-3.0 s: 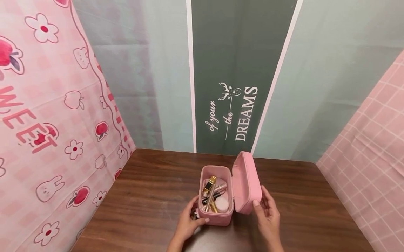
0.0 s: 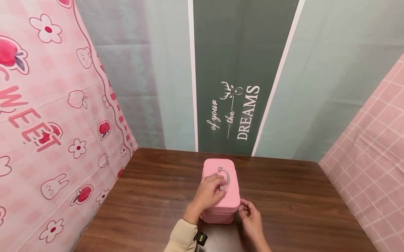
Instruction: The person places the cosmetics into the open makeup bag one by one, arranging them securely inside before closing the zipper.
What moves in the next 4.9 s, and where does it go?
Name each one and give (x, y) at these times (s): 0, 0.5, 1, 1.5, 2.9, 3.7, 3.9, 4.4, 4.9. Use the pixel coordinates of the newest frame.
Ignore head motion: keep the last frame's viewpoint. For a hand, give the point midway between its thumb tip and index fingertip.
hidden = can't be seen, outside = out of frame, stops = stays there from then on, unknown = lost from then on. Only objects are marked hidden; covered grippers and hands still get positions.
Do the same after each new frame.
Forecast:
left hand: (230, 189) (227, 191) (228, 191) (228, 190) (233, 183) stops
right hand: (244, 208) (245, 210) (243, 211) (246, 216) (247, 206) (248, 212) (249, 212) (250, 213) (252, 215)

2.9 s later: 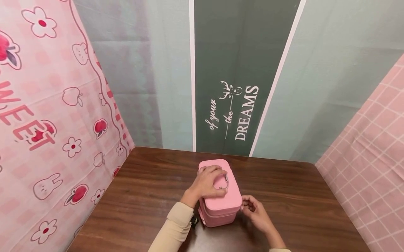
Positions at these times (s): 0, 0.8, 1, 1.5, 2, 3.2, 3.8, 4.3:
right hand: (245, 207) (246, 213) (247, 213) (248, 214) (250, 216) (250, 221) (252, 218) (252, 216)

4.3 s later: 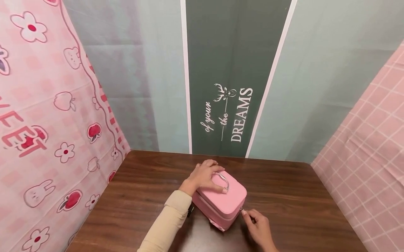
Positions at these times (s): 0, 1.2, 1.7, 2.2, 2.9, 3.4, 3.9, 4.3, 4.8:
left hand: (229, 182) (229, 179) (225, 180) (222, 179) (214, 181) (216, 182) (220, 177) stops
right hand: (248, 218) (255, 218) (255, 220) (255, 218) (238, 218) (239, 218) (240, 217) (239, 217) (243, 217)

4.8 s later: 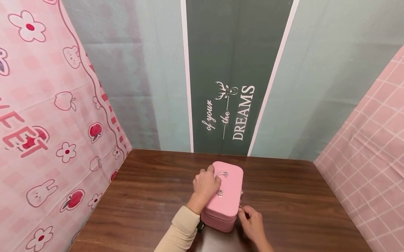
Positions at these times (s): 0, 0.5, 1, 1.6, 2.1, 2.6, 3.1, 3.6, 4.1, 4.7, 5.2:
left hand: (219, 175) (220, 175) (239, 176) (234, 172) (227, 171) (223, 172) (222, 172) (238, 181) (238, 182) (234, 178) (234, 180)
right hand: (245, 217) (249, 226) (250, 223) (250, 223) (258, 219) (259, 223) (257, 221) stops

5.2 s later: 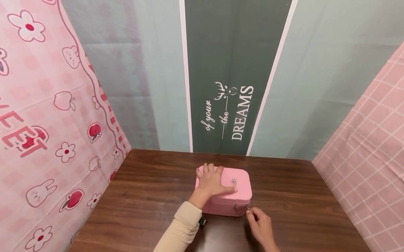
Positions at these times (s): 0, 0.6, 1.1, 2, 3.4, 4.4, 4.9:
left hand: (233, 180) (232, 182) (230, 182) (225, 181) (209, 196) (211, 178) (211, 177)
right hand: (254, 217) (254, 217) (251, 212) (253, 206) (244, 179) (240, 200) (241, 199)

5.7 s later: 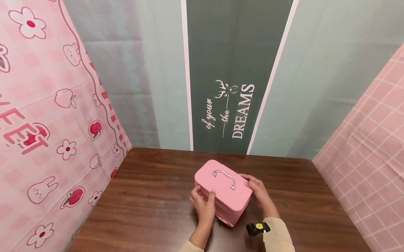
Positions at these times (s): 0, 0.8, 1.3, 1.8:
left hand: (211, 192) (202, 178) (202, 180) (204, 189)
right hand: (248, 181) (254, 193) (253, 191) (254, 180)

